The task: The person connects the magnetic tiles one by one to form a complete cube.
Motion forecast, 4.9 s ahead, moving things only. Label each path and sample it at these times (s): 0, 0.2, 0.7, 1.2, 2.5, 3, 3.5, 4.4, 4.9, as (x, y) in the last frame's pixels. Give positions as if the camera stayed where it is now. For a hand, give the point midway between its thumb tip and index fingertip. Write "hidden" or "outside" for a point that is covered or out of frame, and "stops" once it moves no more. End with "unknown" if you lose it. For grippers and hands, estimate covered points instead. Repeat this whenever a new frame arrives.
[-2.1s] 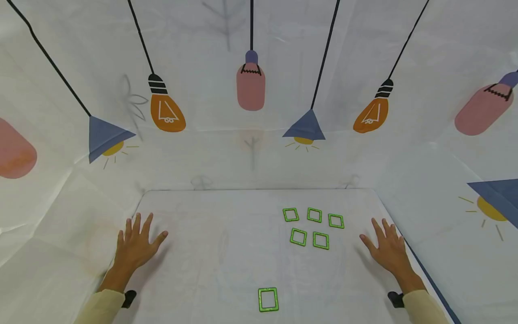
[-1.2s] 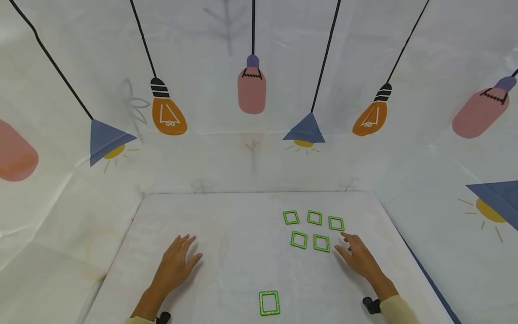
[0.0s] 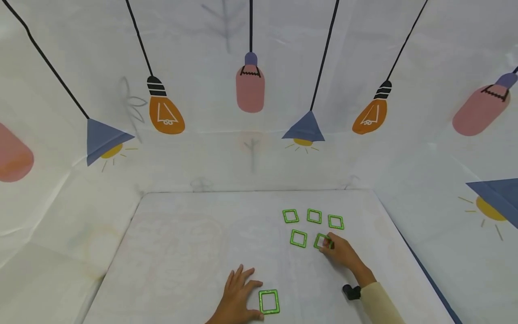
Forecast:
green square magnetic tile: (269, 302) (269, 300) (270, 297) (270, 291) stops
green square magnetic tile: (324, 242) (324, 243) (321, 244) (287, 261) (271, 279) stops
left hand: (265, 307) (265, 305) (267, 304) (266, 296) (264, 296) (264, 296) (265, 297) (265, 292) (268, 285)
right hand: (326, 250) (325, 253) (319, 253) (285, 269) (268, 286) (271, 287) (272, 287) (271, 286) (271, 283)

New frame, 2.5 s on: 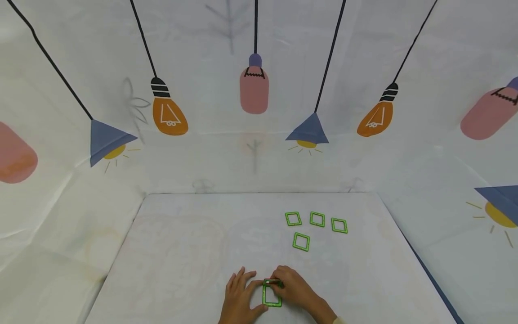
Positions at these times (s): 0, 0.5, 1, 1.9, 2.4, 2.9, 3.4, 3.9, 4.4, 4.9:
green square magnetic tile: (272, 294) (272, 294) (273, 294) (273, 294) (273, 295) (267, 283) stops
green square magnetic tile: (274, 283) (273, 282) (274, 282) (274, 281) (274, 281) (258, 272) stops
green square magnetic tile: (301, 241) (301, 241) (301, 241) (301, 241) (301, 241) (301, 241) (302, 241) (302, 244) (296, 250) (281, 266)
left hand: (266, 300) (267, 300) (267, 300) (267, 295) (271, 289) (257, 285) stops
right hand: (271, 290) (273, 290) (274, 291) (273, 289) (273, 287) (299, 261) (308, 245) (305, 253) (298, 260) (281, 276)

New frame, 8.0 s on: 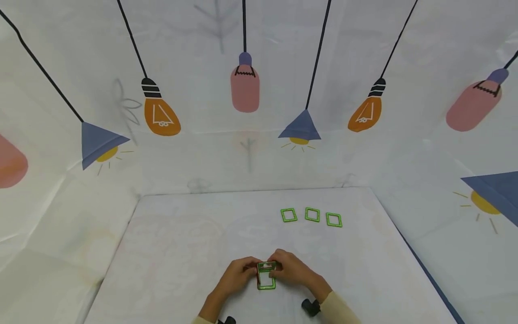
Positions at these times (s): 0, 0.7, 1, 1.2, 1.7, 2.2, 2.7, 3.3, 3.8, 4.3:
green square magnetic tile: (258, 274) (260, 282) (262, 283) (263, 283) (265, 285) (265, 285) (264, 284) (264, 284) (265, 285) (268, 287)
green square magnetic tile: (289, 215) (289, 215) (288, 214) (286, 214) (285, 222) (283, 254) (275, 265) stops
left hand: (261, 271) (258, 277) (259, 281) (259, 281) (259, 285) (258, 285) (258, 285) (258, 284) (254, 275) (264, 269)
right hand: (270, 273) (296, 225) (290, 220) (289, 220) (286, 231) (284, 263) (277, 275) stops

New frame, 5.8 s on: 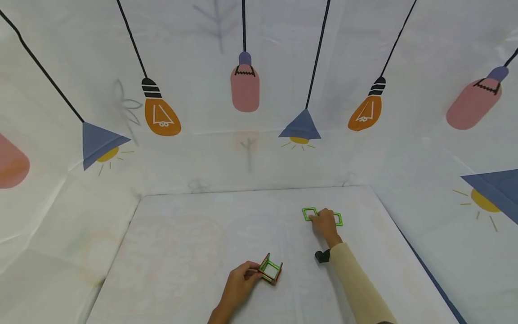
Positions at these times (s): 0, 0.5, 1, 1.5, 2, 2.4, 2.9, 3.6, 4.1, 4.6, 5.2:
green square magnetic tile: (310, 214) (308, 218) (296, 235) (280, 254) (276, 257) (273, 256) stops
green square magnetic tile: (335, 219) (335, 219) (335, 219) (335, 219) (335, 219) (335, 219) (335, 219) (335, 219) (334, 218) (335, 219) (308, 229)
right hand: (317, 219) (319, 223) (303, 243) (288, 265) (284, 266) (282, 266) (281, 267) (292, 254) (337, 220) (338, 222) (308, 232)

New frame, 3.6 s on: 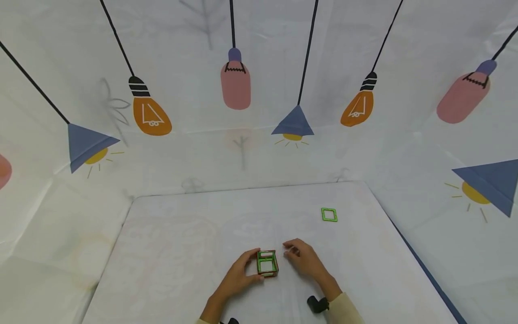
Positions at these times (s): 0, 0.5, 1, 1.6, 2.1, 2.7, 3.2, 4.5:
green square magnetic tile: (329, 214) (329, 214) (330, 216) (303, 226) (279, 245) (269, 256) (268, 261) (266, 260)
right hand: (287, 252) (332, 216) (332, 218) (303, 230) (277, 250) (267, 262) stops

